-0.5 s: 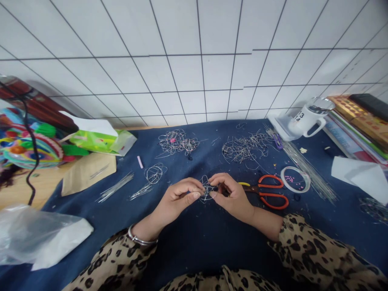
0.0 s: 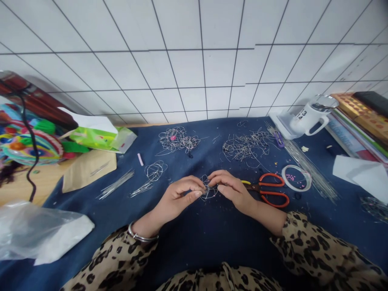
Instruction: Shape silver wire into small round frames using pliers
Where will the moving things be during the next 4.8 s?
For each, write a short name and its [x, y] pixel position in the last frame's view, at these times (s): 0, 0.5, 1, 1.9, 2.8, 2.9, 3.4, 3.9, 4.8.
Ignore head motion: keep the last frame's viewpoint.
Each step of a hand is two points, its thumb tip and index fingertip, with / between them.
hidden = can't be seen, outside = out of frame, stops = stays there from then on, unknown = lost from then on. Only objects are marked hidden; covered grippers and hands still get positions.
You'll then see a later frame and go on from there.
left hand: [200, 193]/[204, 195] [201, 195]/[207, 195] [202, 194]/[207, 192] [204, 195]/[207, 194] [201, 188]/[204, 193] [201, 189]/[204, 193] [198, 197]/[198, 202] [201, 196]/[206, 192] [195, 198]/[204, 196]
right hand: [219, 187]/[211, 187] [215, 189]/[215, 191] [213, 192]/[213, 194] [210, 195]/[210, 194] stops

